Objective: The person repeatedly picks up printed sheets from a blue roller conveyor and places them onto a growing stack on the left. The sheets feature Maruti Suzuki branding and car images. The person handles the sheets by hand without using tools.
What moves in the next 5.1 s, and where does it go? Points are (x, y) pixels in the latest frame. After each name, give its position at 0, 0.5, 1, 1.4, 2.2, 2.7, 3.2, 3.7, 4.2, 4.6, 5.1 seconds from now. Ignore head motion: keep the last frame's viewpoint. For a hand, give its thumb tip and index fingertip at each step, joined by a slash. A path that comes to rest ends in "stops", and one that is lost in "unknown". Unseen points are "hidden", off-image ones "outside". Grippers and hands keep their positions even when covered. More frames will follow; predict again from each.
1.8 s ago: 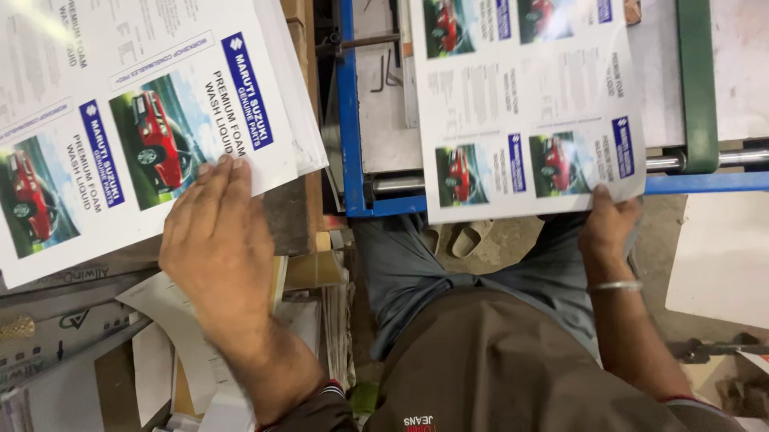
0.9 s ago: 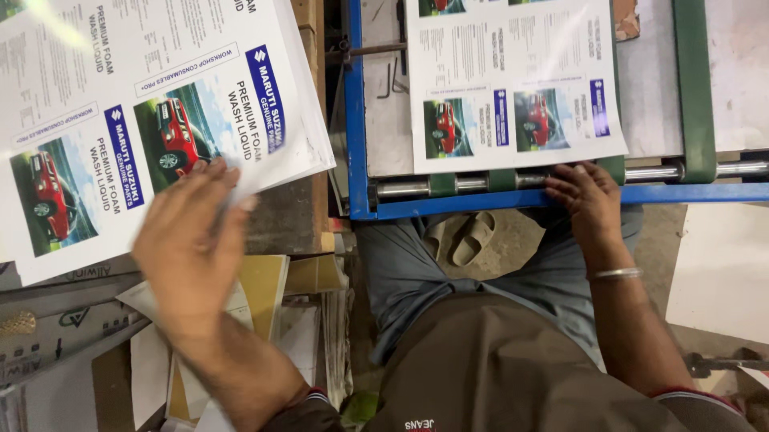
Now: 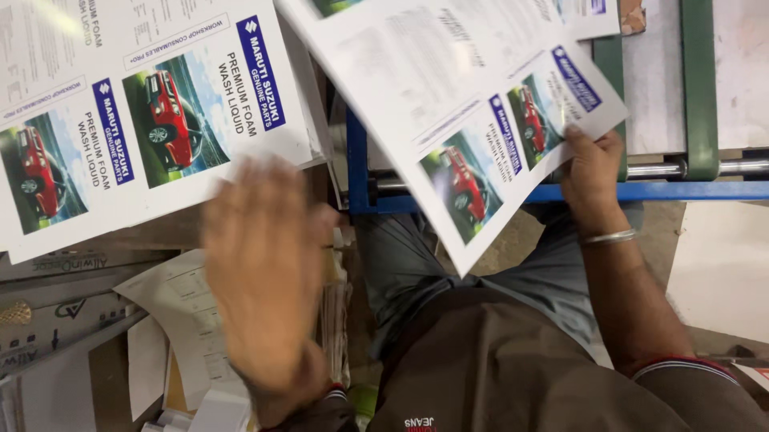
printed car label sheet: (451, 78) (543, 79) (516, 104) (515, 69) (576, 31) hidden hidden hidden hidden hidden hidden
printed car label sheet: (132, 90) (151, 81) (154, 80) (141, 88) (350, 90) (535, 65) (525, 112) (520, 80) (518, 55) (518, 55) hidden
printed car label sheet: hidden hidden hidden hidden (68, 123) (134, 94) (159, 80) (152, 90) (102, 127) (342, 121) (500, 82)
printed car label sheet: hidden hidden hidden hidden hidden hidden hidden hidden (249, 100) (249, 100) (135, 96)
left hand: (331, 203)/(290, 165) (266, 169)/(258, 166) (232, 175)/(226, 162) (253, 180)/(235, 157) (462, 234)/(440, 181) (260, 168)/(252, 163) (265, 175)/(252, 159) (269, 182)/(260, 159) (196, 167)/(204, 156) (473, 280)/(461, 220) (249, 161)/(247, 144)
right hand: (569, 125)/(569, 108) (611, 167)/(624, 151) (584, 209)/(587, 194) (590, 156)/(581, 150) (492, 123)/(496, 89) (611, 130)/(626, 118) (599, 211)/(610, 194) (592, 163)/(600, 152) (532, 165)/(517, 151) (506, 131)/(502, 102) (615, 138)/(627, 117)

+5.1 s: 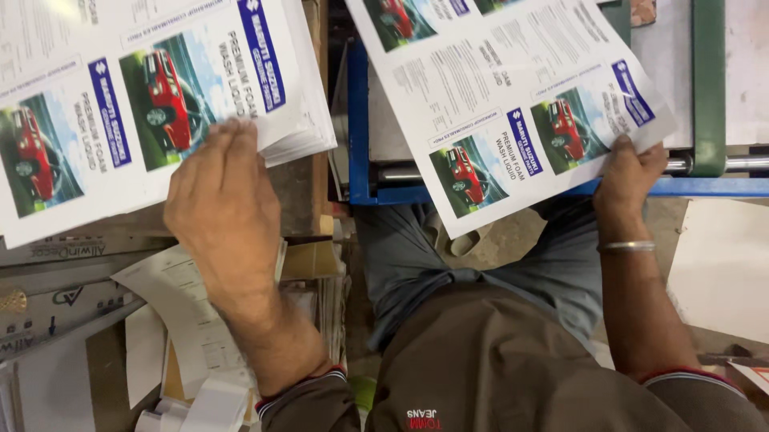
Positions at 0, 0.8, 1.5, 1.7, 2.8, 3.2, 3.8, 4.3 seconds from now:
printed car label sheet: (505, 78) (527, 101) (520, 44) (520, 44) hidden hidden hidden hidden
printed car label sheet: (132, 84) (153, 78) (124, 105) (125, 107) (548, 70) (537, 104) (522, 59) (523, 50)
printed car label sheet: hidden hidden hidden hidden (136, 87) (163, 76) (135, 92) (256, 109)
left hand: (250, 154)/(247, 136) (220, 160)/(197, 155) (234, 165)/(224, 170) (45, 115)/(25, 102) (255, 166)/(246, 148) (248, 174)/(247, 144) (238, 179)/(236, 163) (348, 166)/(350, 159)
right hand: (620, 136)/(632, 115) (601, 209)/(605, 194) (594, 172)/(585, 164) (574, 148)/(565, 135) (633, 138)/(647, 118) (617, 201)/(627, 182) (591, 148)/(583, 140) (413, 186)/(399, 103)

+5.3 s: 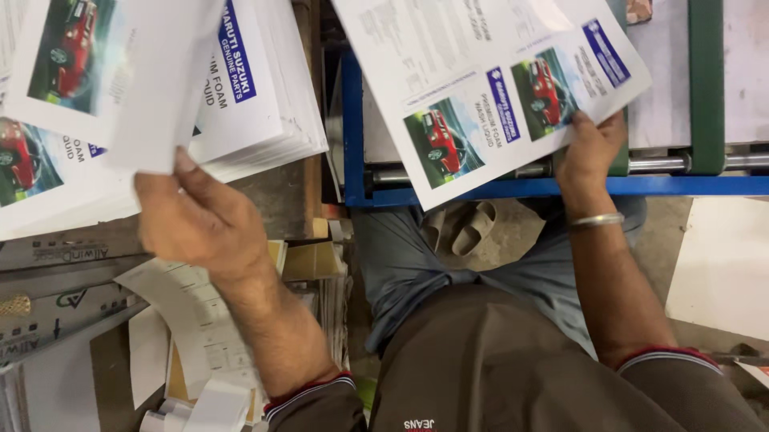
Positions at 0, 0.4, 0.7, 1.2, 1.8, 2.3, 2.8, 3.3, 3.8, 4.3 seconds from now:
printed car label sheet: (487, 60) (548, 77) (535, 75) (531, 54) (616, 26) (616, 26) hidden hidden hidden hidden
printed car label sheet: (114, 60) (162, 48) (152, 58) (189, 46) (444, 72) (550, 89) (523, 127) (535, 68) (523, 25) (523, 25)
printed car label sheet: (156, 132) (156, 132) (156, 132) (156, 132) (156, 132) (156, 132) (173, 65) (161, 75) (77, 127) (444, 72)
left hand: (175, 149)/(154, 136) (192, 148)/(187, 147) (192, 156)/(191, 162) (240, 177)/(233, 151) (521, 268)/(521, 231) (255, 155)/(251, 143) (272, 157)/(248, 139) (263, 159)/(266, 143) (210, 139)/(206, 117) (430, 224)/(403, 171)
right hand: (576, 112)/(595, 86) (602, 165)/(622, 143) (587, 173)/(606, 153) (571, 133)/(568, 123) (538, 154)/(540, 136) (606, 193)/(612, 177) (592, 222)/(592, 210) (606, 159)/(607, 148) (567, 154)/(561, 135) (552, 119)/(559, 89)

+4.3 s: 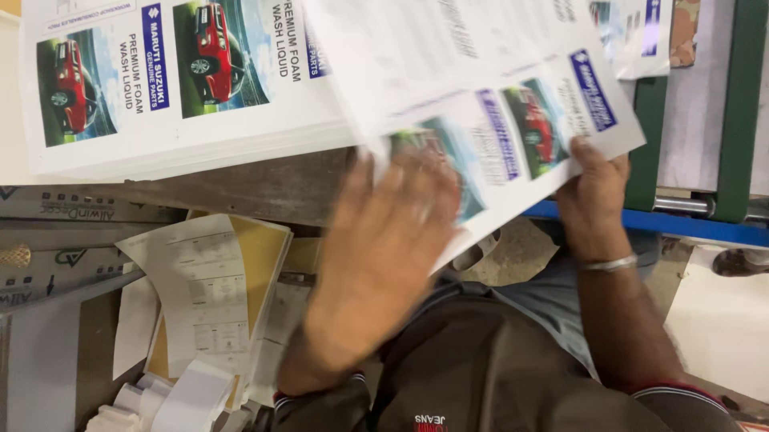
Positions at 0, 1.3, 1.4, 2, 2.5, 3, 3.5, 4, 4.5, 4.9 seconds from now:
printed car label sheet: (475, 84) (551, 110) (554, 97) (566, 67) (566, 67) (566, 67) hidden hidden hidden hidden
printed car label sheet: (168, 66) (218, 39) (215, 40) (228, 62) (470, 85) (580, 102) (548, 124) (554, 71) (604, 67) (604, 67)
printed car label sheet: hidden hidden hidden (92, 112) (92, 112) (218, 24) (207, 16) (189, 32) (324, 122) (488, 108)
left hand: (460, 226)/(442, 172) (305, 141)/(310, 123) (302, 143)/(311, 130) (307, 146)/(316, 115) (401, 186)/(370, 127) (298, 133)/(301, 113) (279, 118)/(265, 121) (300, 137)/(290, 106) (484, 209)/(483, 173) outside
right hand: (575, 140)/(584, 113) (609, 204)/(622, 189) (612, 188)/(625, 173) (542, 183)/(527, 153) (594, 153)/(595, 135) (634, 202)/(648, 190) (606, 231)/(609, 217) (604, 193)/(593, 188) (515, 184)/(496, 139) (594, 154)/(605, 127)

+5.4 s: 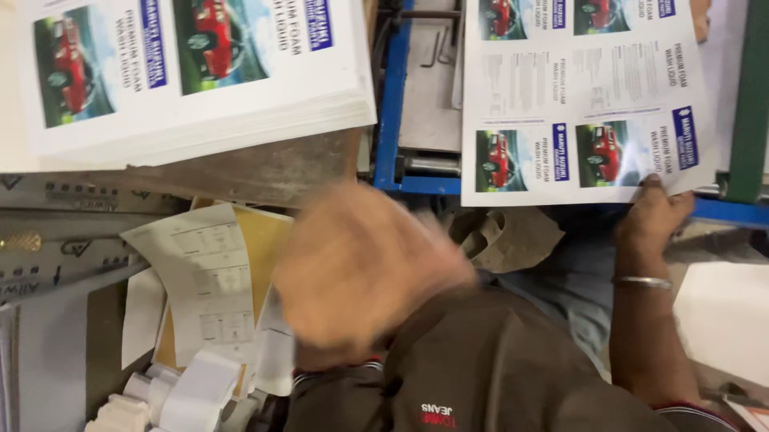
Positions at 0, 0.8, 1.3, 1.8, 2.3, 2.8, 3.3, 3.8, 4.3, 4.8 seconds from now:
printed car label sheet: (583, 78) (618, 70) (672, 12) (672, 12) hidden hidden hidden hidden hidden hidden
printed car label sheet: (186, 60) (193, 2) (166, 2) (419, 42) (575, 58) (593, 101) (589, 76) outside stops
printed car label sheet: hidden hidden hidden (92, 20) (92, 20) outside outside outside (415, 36) (563, 62)
printed car label sheet: hidden hidden hidden hidden hidden hidden hidden (281, 17) (281, 17) outside
left hand: (391, 186)/(355, 155) (290, 116)/(295, 109) (247, 104)/(242, 91) (516, 217)/(516, 170) (306, 116)/(282, 78) (299, 121)/(292, 105) (302, 134)/(296, 102) (200, 90)/(197, 90) (520, 257)/(523, 212) (292, 108)/(291, 85)
right hand: (650, 179)/(669, 166) (616, 197)/(626, 182) (623, 175)/(614, 168) (535, 154)/(519, 122) (644, 152)/(658, 141) (628, 228)/(636, 215) (621, 192)/(627, 180) (598, 183)/(587, 174) (543, 141)/(537, 118) (636, 163)/(642, 148)

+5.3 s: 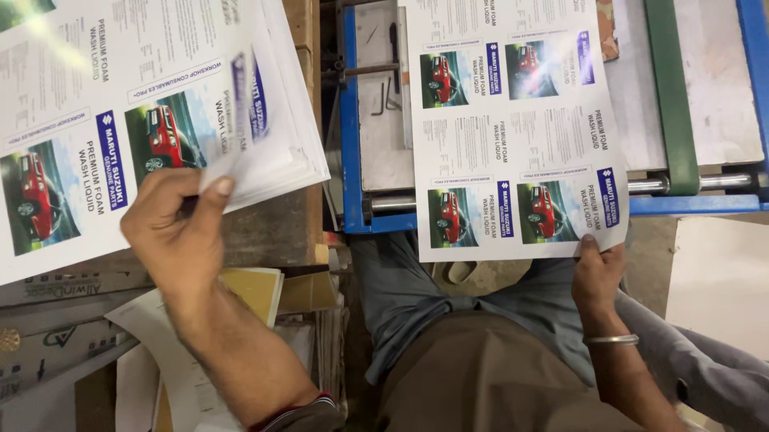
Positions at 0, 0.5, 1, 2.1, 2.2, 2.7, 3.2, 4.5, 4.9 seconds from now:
printed car label sheet: (517, 132) (509, 103) (408, 28) (408, 28) (408, 28) hidden hidden hidden hidden
printed car label sheet: (120, 108) (131, 103) (77, 124) (531, 78) (531, 90) (504, 130) (505, 75) (400, 33) hidden
printed car label sheet: hidden hidden (212, 119) (132, 104) (133, 104) (137, 98) (133, 102) (528, 79) (514, 140)
left hand: (228, 178)/(215, 180) (260, 165)/(221, 151) (128, 167)/(131, 162) (246, 176)/(238, 171) (238, 173)/(228, 172) (234, 167)/(218, 158) (246, 164)/(236, 147) (251, 170)/(242, 162) (249, 184)/(242, 174)
right hand: (586, 236)/(589, 221) (582, 199)/(585, 181) (542, 187)/(533, 179) (605, 167)/(615, 150) (606, 186)/(617, 167) (584, 228)/(588, 216) (573, 180)/(565, 175) (611, 168)/(616, 151) (603, 240)/(607, 226)

